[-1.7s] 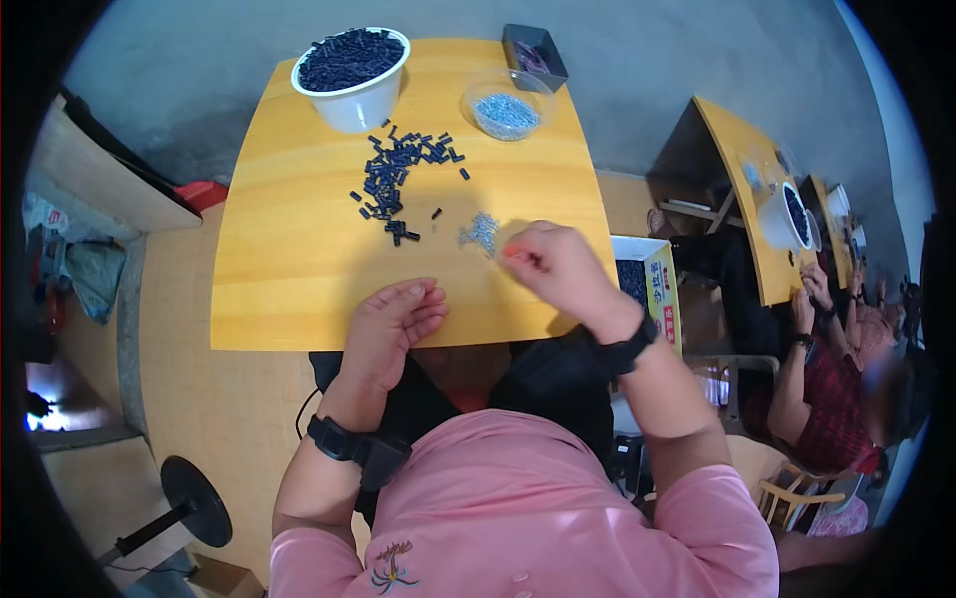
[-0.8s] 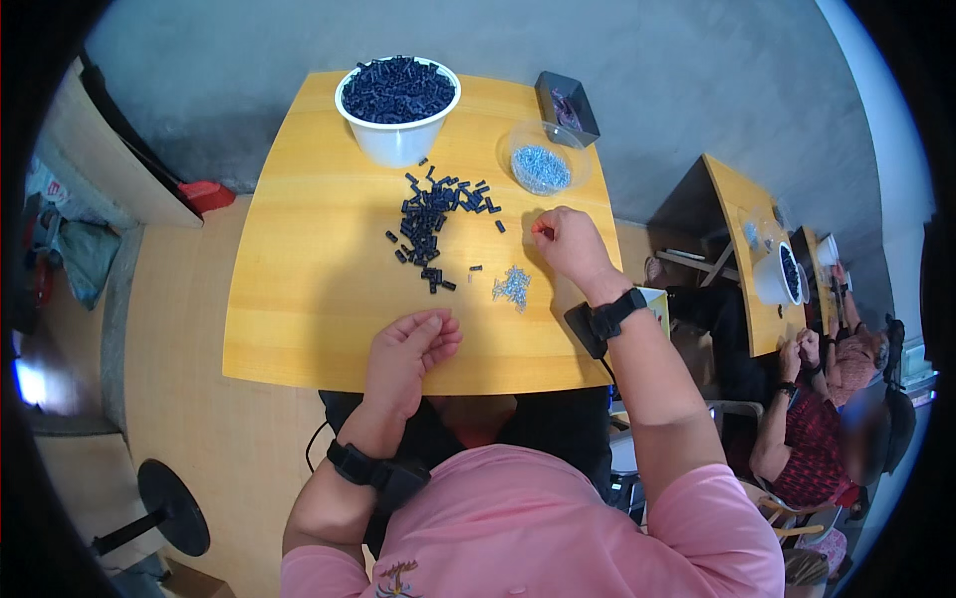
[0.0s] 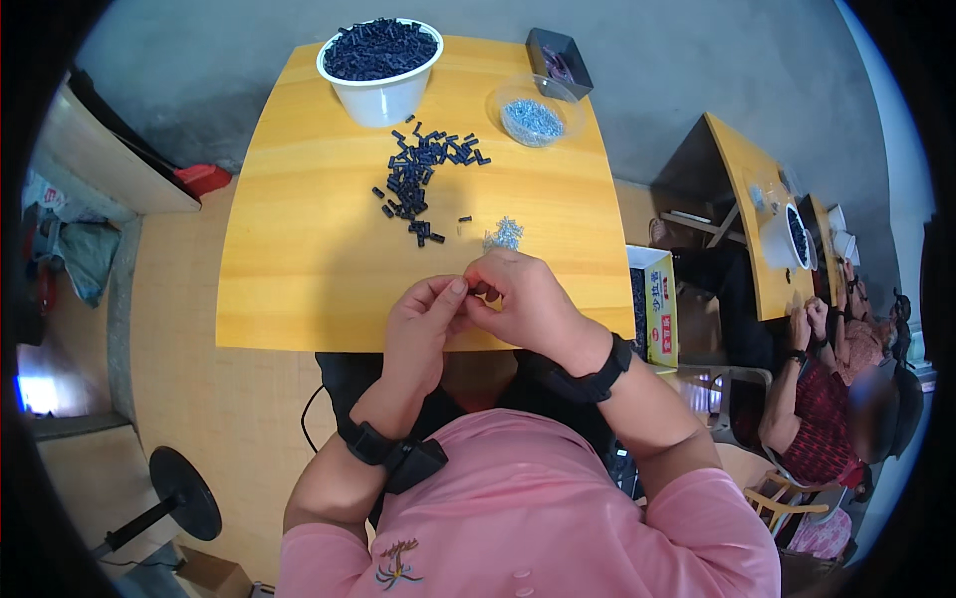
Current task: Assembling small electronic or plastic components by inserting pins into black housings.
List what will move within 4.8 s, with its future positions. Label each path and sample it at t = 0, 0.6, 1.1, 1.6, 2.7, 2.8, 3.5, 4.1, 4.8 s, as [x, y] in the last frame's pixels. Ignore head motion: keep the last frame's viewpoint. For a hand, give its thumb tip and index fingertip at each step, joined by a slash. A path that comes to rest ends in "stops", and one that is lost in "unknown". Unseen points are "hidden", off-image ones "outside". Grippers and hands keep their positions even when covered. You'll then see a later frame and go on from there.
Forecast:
black cylindrical plastic housing: [478, 289] [491, 310] [476, 308] [484, 306] [475, 305] [475, 305] [445, 293] [462, 302] [483, 315]
small silver metal pin: [459, 230] [459, 230] [459, 230] [459, 230] [459, 230] [459, 230] [459, 230] [457, 230] [489, 312]
left hand: [449, 282]/[458, 274] [480, 313]/[478, 291] [476, 317]/[470, 291] [485, 316]/[483, 293] [477, 313]/[479, 299] [478, 313]/[479, 300] [442, 299]/[444, 292] unknown
right hand: [474, 296]/[477, 283] [503, 314]/[501, 302] [495, 316]/[492, 306] [503, 309]/[502, 299] [493, 308]/[490, 300] [493, 308]/[491, 301] [482, 224]/[481, 224] [473, 226]/[471, 224] [501, 300]/[491, 291]

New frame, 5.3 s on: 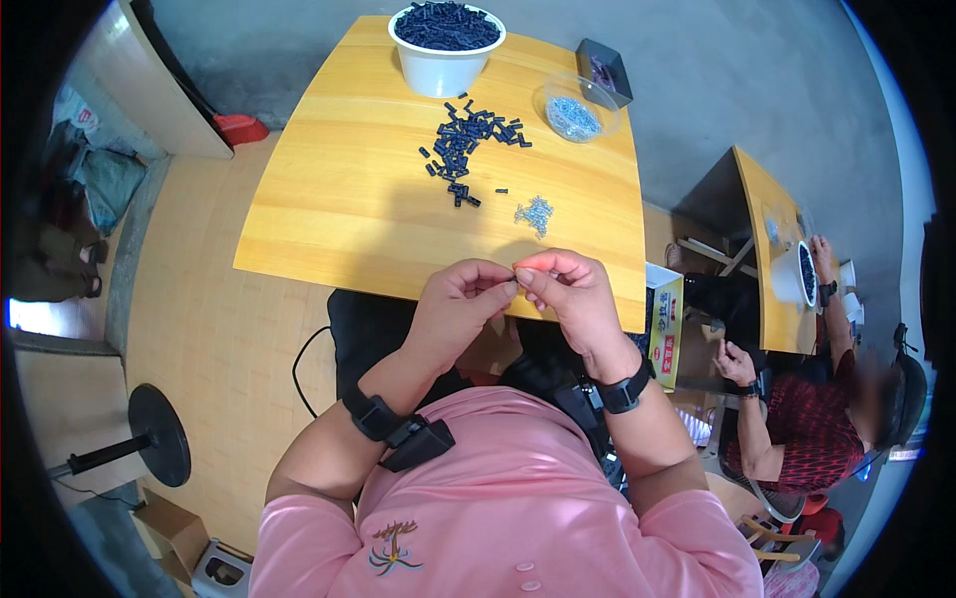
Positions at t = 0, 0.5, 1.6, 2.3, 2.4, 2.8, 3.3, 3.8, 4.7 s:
black cylindrical plastic housing: [511, 280] [505, 277] [501, 278] [480, 263] [480, 261] [465, 256] [477, 264] [500, 284] [503, 289]
thin black plastic insert: [502, 190] [502, 190] [502, 190] [502, 190] [502, 190] [503, 192] [504, 216] [508, 278] [506, 288]
left hand: [513, 287]/[513, 277] [510, 281]/[508, 278] [499, 278]/[509, 283] [471, 263]/[481, 265] [471, 261]/[481, 263] [458, 258]/[468, 261] [470, 264]/[480, 267] [495, 289]/[502, 286] [500, 297]/[506, 293]
right hand: [521, 275]/[518, 271] [516, 277]/[514, 268] [511, 294]/[508, 264] [526, 238]/[522, 213] [530, 209]/[528, 195] [513, 198]/[514, 194] [513, 224]/[515, 221] [522, 282]/[516, 272] [526, 293]/[516, 285]

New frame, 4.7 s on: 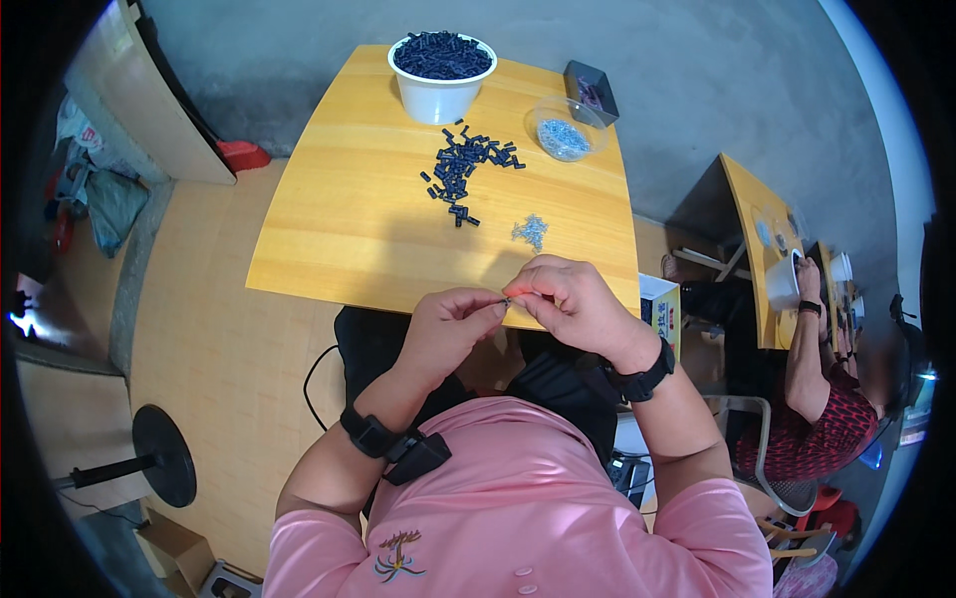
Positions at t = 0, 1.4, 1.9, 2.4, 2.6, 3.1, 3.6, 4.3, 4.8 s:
right hand: [525, 302]/[515, 295] [510, 298]/[506, 294] stops

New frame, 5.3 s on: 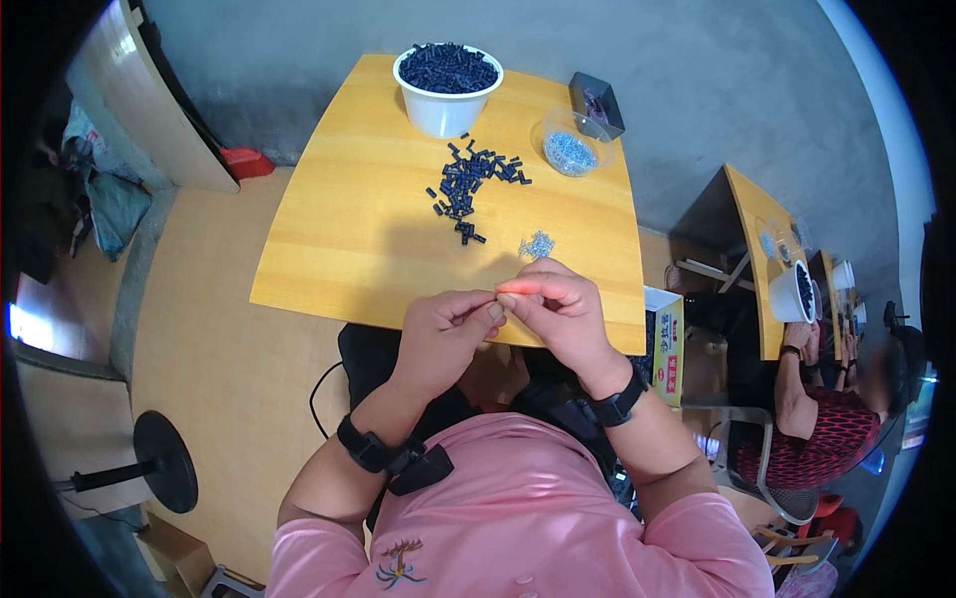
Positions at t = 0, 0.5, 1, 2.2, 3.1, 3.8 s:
black cylindrical plastic housing: [497, 302] [501, 322] [500, 333] hidden hidden hidden
left hand: [499, 311]/[504, 302] [491, 320]/[505, 324] [492, 333]/[504, 337] [495, 360]/[504, 362] [493, 348]/[501, 354] [492, 349]/[503, 350]
right hand: [510, 302]/[504, 294] [504, 339]/[504, 307] [501, 350]/[498, 320] [491, 381]/[511, 368] [504, 360]/[520, 354] [504, 357]/[515, 353]

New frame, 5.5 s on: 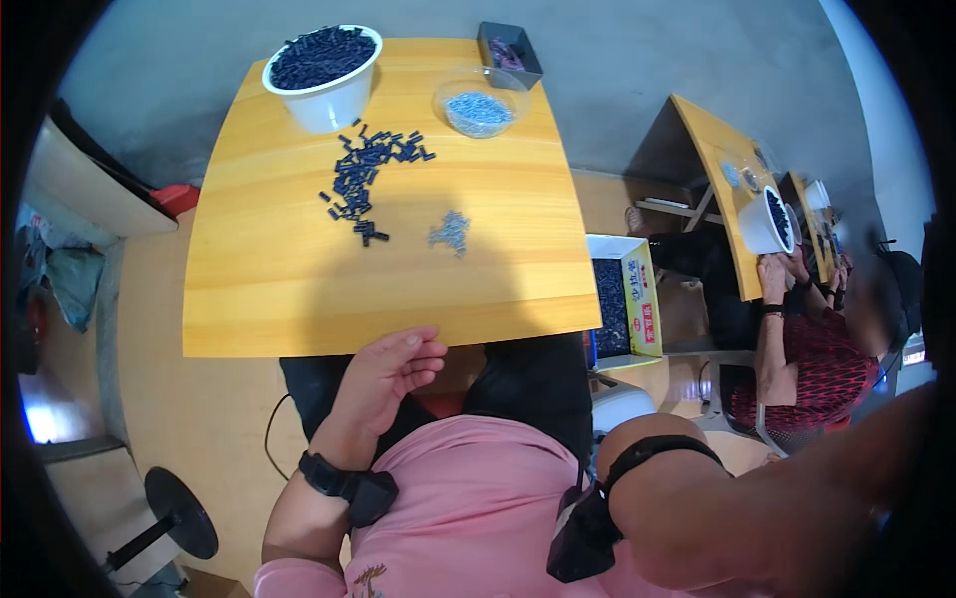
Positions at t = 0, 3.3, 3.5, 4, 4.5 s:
black cylindrical plastic housing: [429, 155] [429, 155] [429, 155] [437, 150] [413, 258]
left hand: [411, 334]/[431, 330] [381, 275]/[401, 269] [379, 276]/[399, 269] [388, 284]/[406, 273] [395, 281]/[410, 273]
right hand: [704, 522]/[716, 524] [467, 188]/[474, 188] [457, 169]/[461, 169] [446, 160]/[447, 155] [425, 268]/[435, 262]

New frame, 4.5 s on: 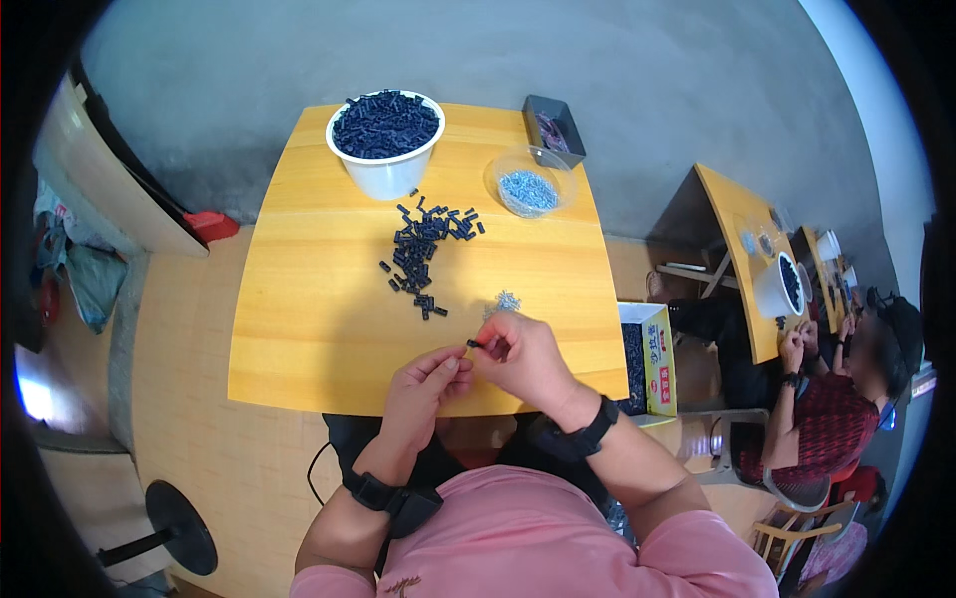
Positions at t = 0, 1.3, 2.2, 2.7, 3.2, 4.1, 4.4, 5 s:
black cylindrical plastic housing: [474, 344] [491, 387] [483, 390] [449, 358] [445, 357] [449, 361] [461, 369] [491, 386]
small silver metal pin: hidden hidden hidden hidden hidden [508, 339] [514, 346] [494, 376]
left hand: [449, 359]/[462, 351] [483, 387]/[490, 374] [483, 394]/[487, 387] [443, 363]/[450, 357] [440, 363]/[447, 357] [443, 365]/[450, 358] [458, 376]/[460, 366] [487, 392]/[487, 374]
right hand: [479, 350]/[489, 345] [496, 393]/[491, 378] [497, 404]/[497, 388] [518, 343]/[521, 337] [526, 334]/[527, 331] [515, 345]/[515, 340] [520, 349]/[518, 342] [502, 377]/[496, 369]

